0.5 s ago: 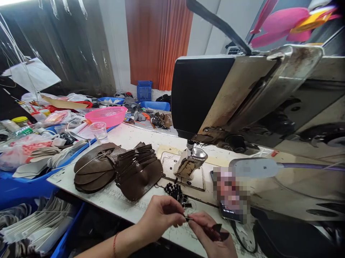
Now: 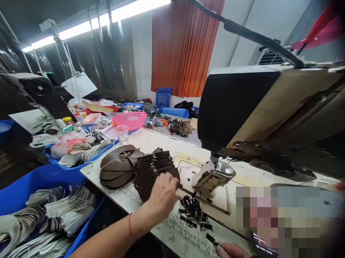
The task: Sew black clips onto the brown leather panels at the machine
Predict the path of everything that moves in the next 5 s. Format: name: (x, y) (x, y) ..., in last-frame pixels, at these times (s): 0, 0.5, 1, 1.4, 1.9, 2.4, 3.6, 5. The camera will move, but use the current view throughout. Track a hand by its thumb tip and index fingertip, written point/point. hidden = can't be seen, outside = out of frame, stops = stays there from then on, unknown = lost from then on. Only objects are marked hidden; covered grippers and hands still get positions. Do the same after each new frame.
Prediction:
red-handled thread snips: outside outside (263, 254) (263, 253) (264, 245) (251, 232) (241, 210) hidden
brown leather panel: (156, 183) (170, 183) (166, 181) (167, 174) (192, 241) (194, 255) (194, 198) (202, 170)
black clip with metal ring: (214, 238) (218, 236) (220, 228) (219, 230) (224, 230) (220, 233) (217, 185) (221, 164)
left hand: (180, 199)/(179, 188) (170, 174)/(168, 175) (171, 173)/(176, 172) (165, 158)/(164, 162) (205, 211)/(200, 204) (215, 237)/(209, 222) (213, 185)/(208, 179) (219, 164)/(218, 159)

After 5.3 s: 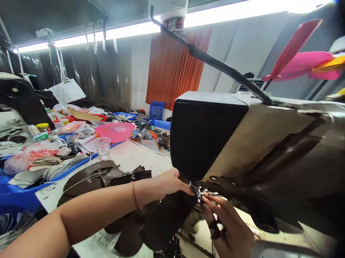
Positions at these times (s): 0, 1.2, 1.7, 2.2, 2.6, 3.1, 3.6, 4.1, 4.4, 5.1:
red-handled thread snips: (216, 228) hidden hidden outside outside outside outside outside outside outside
brown leather panel: (168, 217) outside outside outside outside outside outside outside outside (153, 257)
black clip with metal ring: (199, 193) outside outside hidden hidden hidden hidden hidden (134, 199) (128, 200)
left hand: (196, 194)/(193, 189) outside outside outside outside outside outside outside (162, 247)/(166, 251) outside/(166, 257)

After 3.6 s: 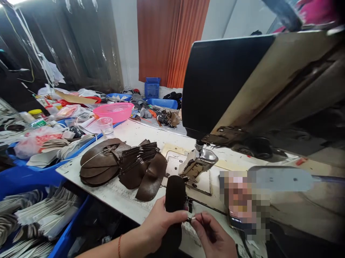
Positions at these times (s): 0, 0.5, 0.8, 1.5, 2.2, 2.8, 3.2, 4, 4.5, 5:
red-handled thread snips: (208, 229) (211, 233) (207, 228) (215, 216) (217, 215) (217, 214) (217, 212) (205, 196) (208, 173) (211, 172)
brown leather panel: (175, 210) (175, 208) (169, 206) (170, 197) (166, 190) (168, 191) (170, 191) (177, 160) (188, 153) (190, 150)
black clip with metal ring: (190, 216) (191, 225) (188, 229) (193, 210) (193, 210) (193, 210) (194, 210) (195, 177) (202, 155) (204, 153)
left hand: (190, 218)/(185, 208) (192, 227)/(186, 221) (176, 190)/(179, 193) (185, 207)/(180, 196) (186, 207)/(182, 193) (190, 210)/(184, 194) (190, 209)/(185, 197) (194, 176)/(192, 168) (200, 157)/(199, 152) (201, 154)/(202, 146)
right hand: (193, 219)/(194, 224) (192, 228)/(195, 234) (191, 227)/(193, 232) (196, 212)/(198, 212) (197, 212)/(203, 221) (196, 210)/(201, 216) (194, 209)/(199, 216) (207, 187)/(195, 179) (211, 171)/(201, 160) (209, 164)/(204, 158)

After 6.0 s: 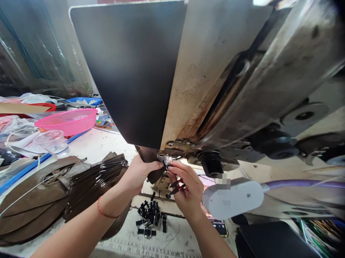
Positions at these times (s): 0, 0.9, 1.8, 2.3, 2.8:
red-handled thread snips: (175, 188) (180, 189) (184, 183) (186, 184) (183, 183)

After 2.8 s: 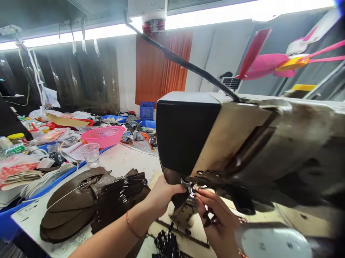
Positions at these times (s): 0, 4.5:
red-handled thread snips: (208, 217) outside
brown leather panel: (175, 185) (151, 166)
brown leather panel: (141, 201) (138, 215)
left hand: (190, 189)/(188, 178) (146, 228)/(151, 212)
right hand: (196, 199)/(193, 196) outside

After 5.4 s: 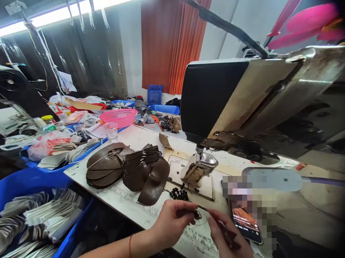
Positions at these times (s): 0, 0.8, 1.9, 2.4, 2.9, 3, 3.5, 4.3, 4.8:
red-handled thread snips: (227, 235) (218, 226) (223, 230) (230, 227) (237, 225) (235, 225) (226, 216) (223, 212) (219, 207)
brown leather panel: (154, 181) (154, 181) (157, 181) (160, 191) (182, 234) (182, 236) (180, 233) (180, 230) (180, 223)
black clip with metal ring: (197, 214) (195, 218) (200, 225) (205, 221) (209, 220) (208, 221) (204, 220) (201, 218) (200, 212)
left hand: (197, 219)/(199, 209) (191, 213)/(197, 217) (159, 174)/(158, 163) (165, 168)/(164, 167) (187, 209)/(190, 206) (186, 211)/(190, 206) (198, 221)/(196, 213) (197, 218)/(197, 211) (196, 213)/(195, 207)
right hand: (208, 219)/(206, 214) (200, 217)/(198, 220) (203, 226)/(207, 231) (209, 221)/(211, 226) (212, 219)/(214, 222) (211, 221)/(215, 227) (205, 216)/(206, 220) (203, 214)/(204, 218) (200, 208)/(201, 214)

